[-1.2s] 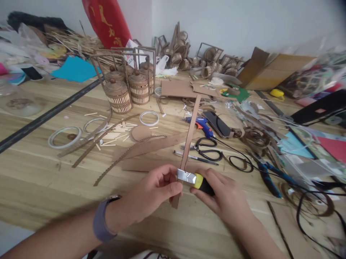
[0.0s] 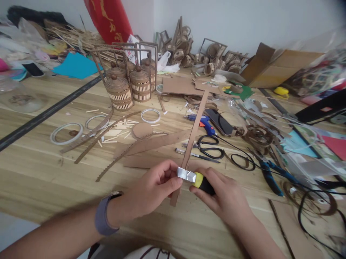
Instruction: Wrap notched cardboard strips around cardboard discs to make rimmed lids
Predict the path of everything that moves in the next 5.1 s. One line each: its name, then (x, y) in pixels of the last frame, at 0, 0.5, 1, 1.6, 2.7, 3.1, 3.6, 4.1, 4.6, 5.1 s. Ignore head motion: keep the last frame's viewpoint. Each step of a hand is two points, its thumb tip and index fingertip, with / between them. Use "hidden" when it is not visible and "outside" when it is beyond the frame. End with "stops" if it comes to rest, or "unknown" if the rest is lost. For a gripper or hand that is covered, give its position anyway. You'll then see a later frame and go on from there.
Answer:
narrow corrugated cardboard strip: (190, 146) (193, 147) (188, 145) (193, 153) (188, 148) (189, 149) (190, 155) (192, 157) (187, 156) (187, 160)
yellow and black utility knife: (202, 182) (215, 170) (200, 183) (225, 177) (199, 183) (199, 185) (203, 183) (206, 183) (202, 187) (200, 189)
left hand: (184, 177)/(181, 182) (186, 182)/(180, 184) (183, 180)/(179, 183) (185, 188)/(183, 189) (184, 174)/(182, 180) (184, 179)/(183, 183) (188, 179)/(185, 185) (187, 178)/(186, 185) (187, 176)/(181, 187) (189, 180)/(179, 189)
right hand: (192, 187)/(195, 176) (204, 174)/(206, 166) (189, 188)/(193, 179) (206, 177)/(208, 174) (188, 192)/(190, 178) (188, 193)/(191, 179) (191, 189)/(195, 176) (193, 189)/(195, 173) (190, 196)/(191, 178) (187, 199)/(188, 179)

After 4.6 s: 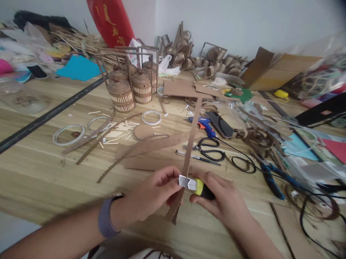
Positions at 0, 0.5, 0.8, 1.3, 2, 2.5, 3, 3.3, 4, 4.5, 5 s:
narrow corrugated cardboard strip: (188, 158) (188, 162) (188, 162) (188, 161) (184, 173) (184, 171) (181, 167) (183, 167) stops
right hand: (191, 199)/(192, 180) (188, 201)/(189, 181) (190, 198)/(191, 177) (194, 193)/(196, 174) (192, 206)/(191, 182) (190, 202)/(191, 180) (189, 207)/(188, 182) (191, 201)/(190, 180) (191, 203)/(190, 181) (194, 193)/(196, 175) (189, 202)/(190, 181)

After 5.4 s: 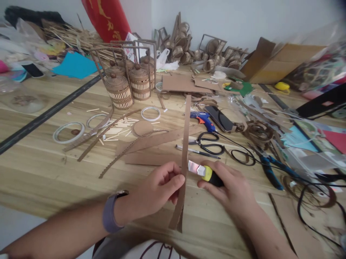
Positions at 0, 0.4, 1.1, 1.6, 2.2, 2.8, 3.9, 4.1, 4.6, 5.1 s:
narrow corrugated cardboard strip: (184, 161) (187, 160) (190, 169) (187, 165) (177, 157) (178, 165) (186, 169) (186, 168) (184, 167) (183, 170)
yellow and black utility knife: (211, 175) (207, 174) (219, 162) (222, 163) (217, 185) stops
left hand: (187, 176)/(179, 185) (186, 177)/(181, 185) (191, 184)/(182, 190) (190, 179)/(182, 189) (184, 167)/(182, 169) (195, 180)/(188, 188) (187, 183)/(185, 200) (188, 181)/(185, 200) (184, 180)/(181, 198) (184, 182)/(180, 201)
right hand: (196, 183)/(196, 167) (195, 181)/(197, 167) (208, 165)/(211, 156) (209, 168)/(210, 159) (184, 189)/(183, 170) (191, 177)/(185, 178) (197, 178)/(192, 180) (199, 178)/(194, 179) (192, 177)/(190, 173) (192, 178)/(188, 173)

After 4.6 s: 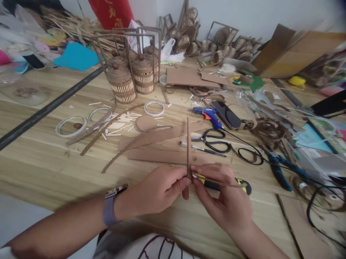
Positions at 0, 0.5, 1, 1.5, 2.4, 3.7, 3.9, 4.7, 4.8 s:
left hand: (189, 179)/(185, 197) (188, 180)/(184, 199) (187, 180)/(183, 197) (186, 183)/(182, 196) (184, 179)/(180, 189) (188, 177)/(182, 194) (185, 173)/(182, 191) stops
right hand: (197, 175)/(196, 172) (198, 177)/(194, 171) (196, 177)/(192, 173) (196, 175)/(202, 167) (194, 176)/(200, 159) (200, 172)/(204, 173) (197, 177)/(197, 178) (196, 176)/(190, 175) (196, 175)/(189, 176)

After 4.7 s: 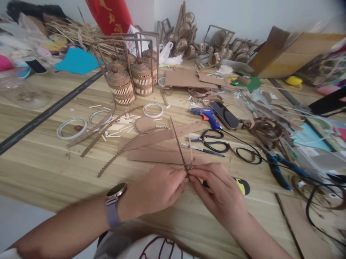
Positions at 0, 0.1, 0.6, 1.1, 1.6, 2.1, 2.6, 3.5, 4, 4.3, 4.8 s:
left hand: (184, 180)/(179, 191) (185, 180)/(179, 191) (185, 179)/(178, 190) (187, 183)/(179, 193) (186, 184)/(179, 194) (184, 179)/(178, 192) (184, 182)/(179, 192) (184, 180)/(181, 189) (193, 182)/(183, 185) (189, 180)/(183, 190) (187, 180)/(181, 191)
right hand: (193, 175)/(188, 174) (193, 175)/(187, 175) (193, 174)/(188, 175) (194, 175)/(190, 181) (195, 174)/(194, 184) (193, 173)/(191, 177) (194, 175)/(192, 182) (186, 178)/(192, 169) (192, 175)/(189, 176) stops

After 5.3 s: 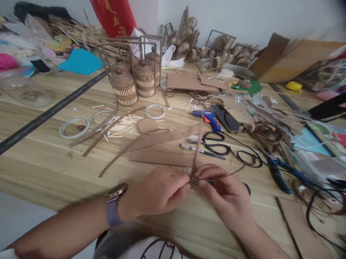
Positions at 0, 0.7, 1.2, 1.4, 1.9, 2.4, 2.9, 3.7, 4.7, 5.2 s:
left hand: (188, 184)/(181, 196) (188, 178)/(182, 191) (189, 181)/(180, 196) (190, 183)/(180, 196) (192, 183)/(184, 194) (192, 186)/(187, 195) (194, 184)/(190, 188) (189, 176)/(183, 191) (192, 180)/(185, 195) (191, 182)/(186, 195)
right hand: (198, 179)/(200, 182) (195, 179)/(196, 173) (195, 181)/(197, 173) (195, 180)/(196, 173) (196, 179)/(195, 178) (200, 180)/(209, 187) (200, 176)/(207, 176) (193, 179)/(192, 176) (197, 180)/(193, 181) (199, 183)/(196, 183)

